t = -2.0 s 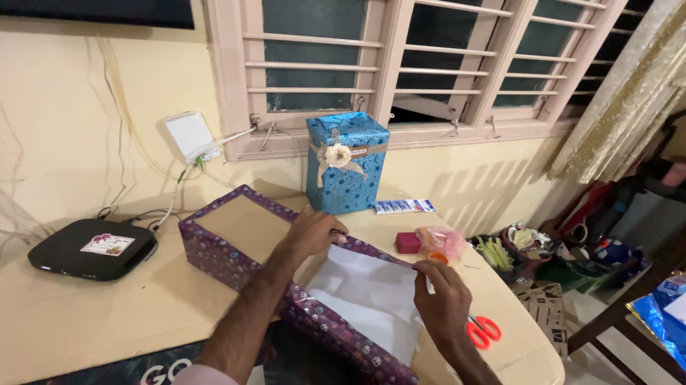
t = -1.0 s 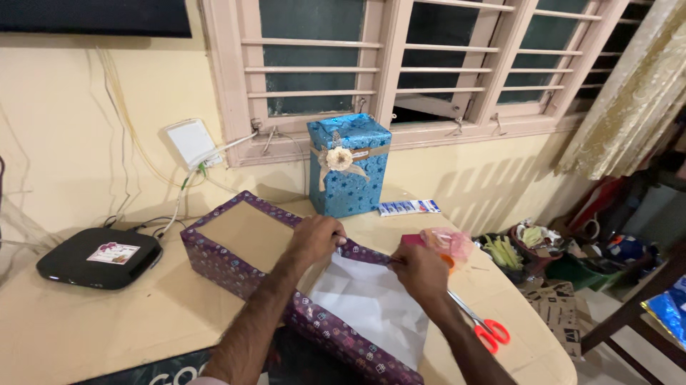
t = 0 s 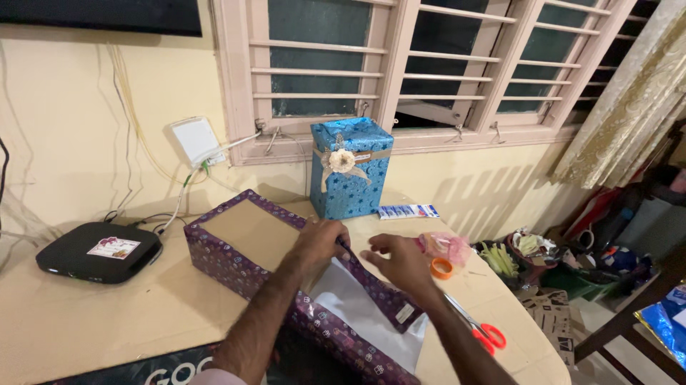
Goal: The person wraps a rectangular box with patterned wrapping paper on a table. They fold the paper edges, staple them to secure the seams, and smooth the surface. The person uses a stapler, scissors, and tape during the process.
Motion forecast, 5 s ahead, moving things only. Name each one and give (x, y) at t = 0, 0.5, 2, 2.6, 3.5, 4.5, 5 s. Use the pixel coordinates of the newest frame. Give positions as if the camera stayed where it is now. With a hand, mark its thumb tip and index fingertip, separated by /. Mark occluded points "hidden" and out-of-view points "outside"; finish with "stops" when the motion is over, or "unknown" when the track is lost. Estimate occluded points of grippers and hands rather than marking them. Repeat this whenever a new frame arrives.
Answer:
left hand: (347, 258)/(344, 245) (343, 244)/(347, 239) (334, 249)/(336, 250) (334, 241)/(336, 248) (358, 288)/(358, 292) (360, 291)/(368, 291) (345, 301)/(350, 292)
right hand: (363, 256)/(374, 243) (362, 258)/(364, 261) (340, 326)/(345, 311) (432, 312)/(423, 312) (387, 338)/(377, 335) (397, 329)/(415, 288) (415, 326)/(397, 303)

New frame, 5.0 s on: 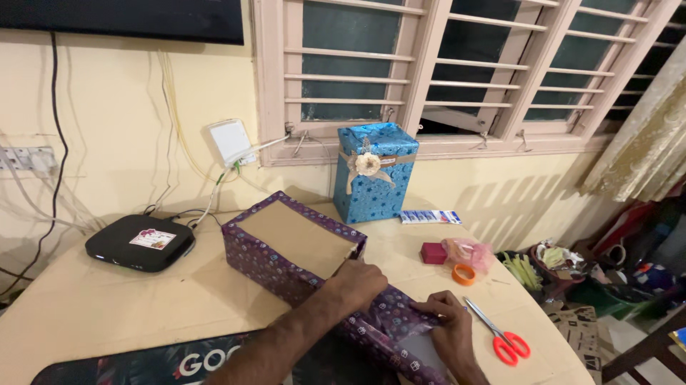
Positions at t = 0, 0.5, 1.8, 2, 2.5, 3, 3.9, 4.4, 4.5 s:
left hand: (364, 300)/(369, 293) (366, 294)/(369, 293) (368, 294)/(365, 290) (365, 281)/(365, 285) (343, 303)/(353, 300) (360, 302)/(362, 299) (350, 294)/(351, 291) (353, 293)/(354, 287) (355, 293)/(357, 285)
right hand: (432, 329)/(415, 305) (445, 321)/(426, 306) (431, 302)/(423, 298) (419, 290)/(413, 291) (419, 283)/(418, 282) (408, 301)/(406, 288) (406, 331)/(414, 302) (431, 350)/(424, 336) (426, 353)/(418, 343)

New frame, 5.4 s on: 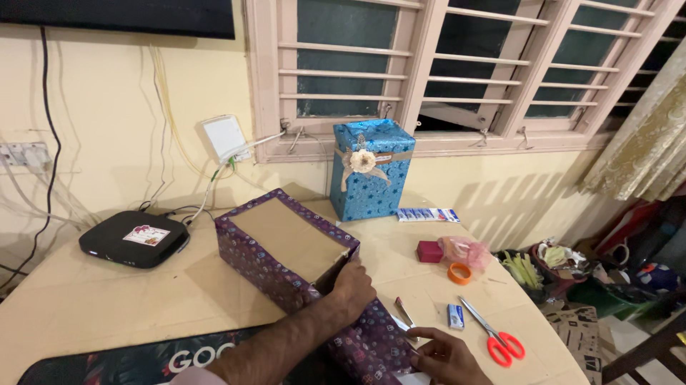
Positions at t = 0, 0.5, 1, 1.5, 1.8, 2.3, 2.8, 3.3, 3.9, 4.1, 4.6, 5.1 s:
cardboard box in purple patterned wrapping paper: (298, 252) (297, 250) (289, 248) (282, 245) (289, 239) (288, 241) (288, 240) (283, 234) (290, 236) stops
left hand: (358, 298)/(361, 295) (361, 288)/(372, 279) (342, 265)/(341, 232) (343, 269)/(345, 254) (300, 299)/(311, 300) (303, 294)/(329, 279) (312, 282)/(316, 274) (303, 269)/(306, 269) (328, 272)/(305, 285) (340, 293)/(323, 265) (307, 278)/(319, 252) (328, 288)/(310, 270)
right hand: (414, 360)/(410, 338) (397, 339)/(388, 337) (372, 325)/(371, 309) (346, 297)/(345, 280) (345, 280)/(337, 277) (337, 290)/(335, 273) (353, 283)/(354, 266) (346, 280)/(333, 235) (366, 281)/(353, 260) (361, 284)/(355, 275) (365, 281)/(358, 264) (359, 305)/(340, 281)

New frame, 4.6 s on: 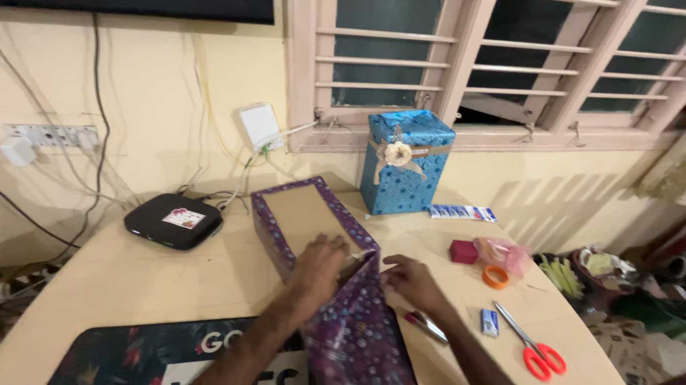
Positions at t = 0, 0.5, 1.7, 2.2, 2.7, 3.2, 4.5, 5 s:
cardboard box in purple patterned wrapping paper: (315, 229) (315, 232) (307, 225) (308, 227) (306, 226) (303, 223) (296, 239) (297, 236)
left hand: (333, 272)/(346, 246) (353, 283)/(335, 263) (344, 268)/(330, 251) (331, 254)/(335, 245) (330, 250)/(337, 236) (324, 248)/(329, 234) (316, 357)/(312, 340) (311, 349)/(308, 319)
right hand: (390, 279)/(384, 261) (384, 303)/(365, 277) (370, 298)/(353, 266) (363, 295)/(350, 277) (356, 298)/(349, 276) (356, 297)/(342, 277) (341, 293)/(340, 286) (328, 295)/(341, 285)

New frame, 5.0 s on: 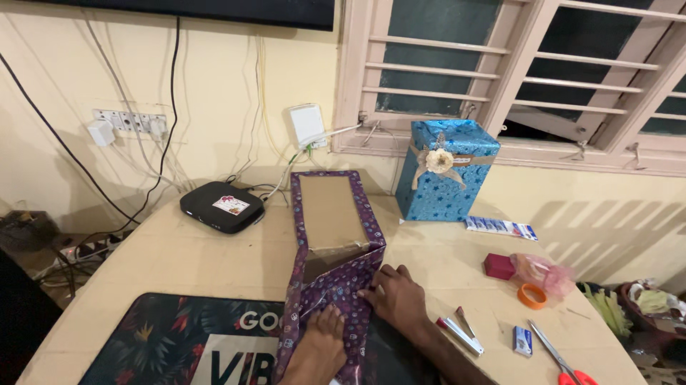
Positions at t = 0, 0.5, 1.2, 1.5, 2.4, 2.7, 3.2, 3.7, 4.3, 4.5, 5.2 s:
cardboard box in purple patterned wrapping paper: (334, 235) (335, 235) (338, 236) (336, 239) (338, 227) (337, 224) (336, 222) (339, 224) (334, 220) (333, 214) (336, 214)
left hand: (338, 346)/(337, 317) (373, 354)/(366, 327) outside/(360, 373) outside/(356, 381) (306, 255)/(307, 241) (305, 233)/(307, 218) (304, 222)/(309, 204) (326, 212)/(324, 195) (342, 248)/(354, 235) (342, 249)/(357, 234) (341, 262)/(352, 242)
right hand: (361, 294)/(374, 286) (360, 296)/(372, 283) (359, 299)/(375, 289) (359, 301)/(377, 290) (372, 287)/(381, 275) (374, 286)/(382, 268) (377, 283)/(379, 254) (375, 270)/(386, 261) (375, 268)/(387, 260) (367, 280)/(382, 258) (377, 278)/(390, 273)

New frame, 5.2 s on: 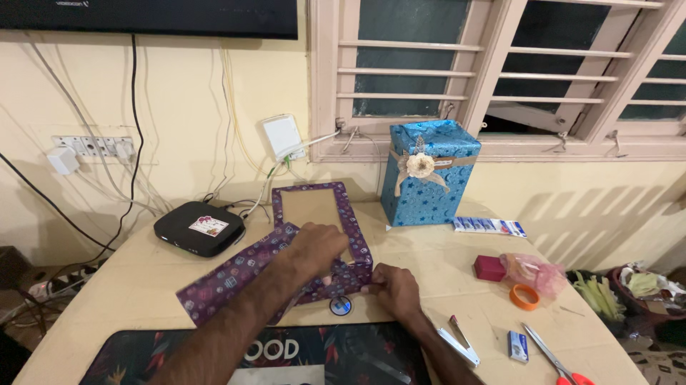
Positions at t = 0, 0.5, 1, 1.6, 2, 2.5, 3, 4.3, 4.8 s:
cardboard box in purple patterned wrapping paper: (317, 227) (314, 227) (313, 242) (314, 247) (320, 244) (319, 244) (319, 245) (314, 240) (313, 240)
left hand: (326, 276)/(335, 254) (328, 279)/(336, 252) (280, 373)/(287, 323) (250, 377)/(268, 336) (255, 384)/(252, 348) (255, 382)/(266, 344) (269, 297)/(278, 309) (271, 278)/(273, 272) (269, 275)/(270, 268)
right hand: (365, 289)/(378, 283) (337, 274)/(340, 257) (350, 276)/(339, 260) (356, 309)/(351, 306) (316, 328)/(300, 302) (294, 305)/(294, 296) (290, 314)/(284, 285) (299, 311)/(293, 304) (291, 322)/(284, 295)

